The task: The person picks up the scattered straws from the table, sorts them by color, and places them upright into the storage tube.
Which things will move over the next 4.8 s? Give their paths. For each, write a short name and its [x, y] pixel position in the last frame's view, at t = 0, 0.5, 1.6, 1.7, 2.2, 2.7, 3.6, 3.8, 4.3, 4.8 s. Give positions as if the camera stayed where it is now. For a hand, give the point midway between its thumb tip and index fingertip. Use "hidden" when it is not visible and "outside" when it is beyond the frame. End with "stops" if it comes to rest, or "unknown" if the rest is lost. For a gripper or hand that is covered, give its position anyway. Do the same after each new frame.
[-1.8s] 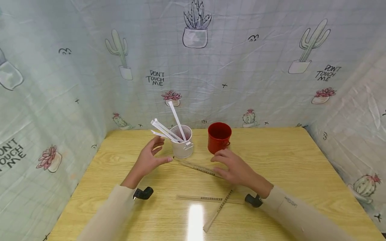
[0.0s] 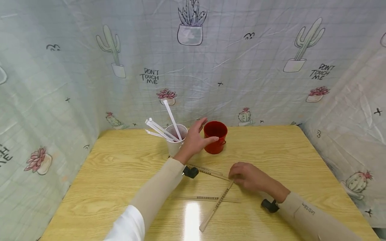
brown paper-wrapped straw: [218, 204] [216, 198] [217, 175] [218, 170] [221, 154] [224, 123] [208, 131] stops
right hand: [231, 181] [231, 184] [238, 174] [238, 169] [230, 152] [221, 135] [215, 135] [217, 142] [216, 170] [217, 178]

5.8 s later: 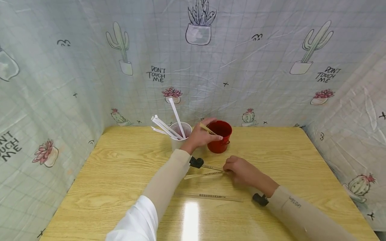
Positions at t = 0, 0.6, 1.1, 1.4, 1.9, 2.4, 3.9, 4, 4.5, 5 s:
brown paper-wrapped straw: [209, 174] [220, 158] [223, 131] [222, 125] [217, 128] [212, 131] stops
right hand: [227, 172] [230, 161] [226, 139] [221, 133] [219, 136] [223, 144] [208, 169] [208, 170] [215, 173] [223, 169]

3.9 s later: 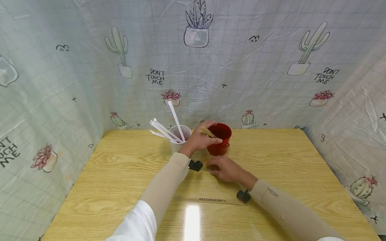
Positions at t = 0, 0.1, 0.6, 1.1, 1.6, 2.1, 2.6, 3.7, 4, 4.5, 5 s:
brown paper-wrapped straw: [203, 169] [203, 169] [203, 173] [209, 171] [216, 166] [224, 154] [220, 145] [212, 131] stops
right hand: [207, 171] [207, 172] [214, 175] [222, 171] [233, 163] [232, 152] [222, 142] [217, 137] [221, 147] [221, 185] [216, 200]

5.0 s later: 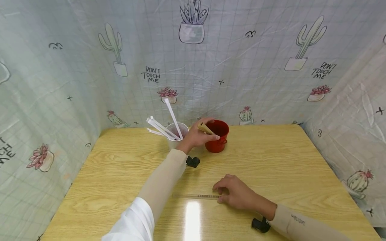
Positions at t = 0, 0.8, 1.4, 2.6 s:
brown paper-wrapped straw: [209, 196] [210, 196] [215, 157] [213, 131]
right hand: [214, 197] [220, 195] [224, 160] [217, 136]

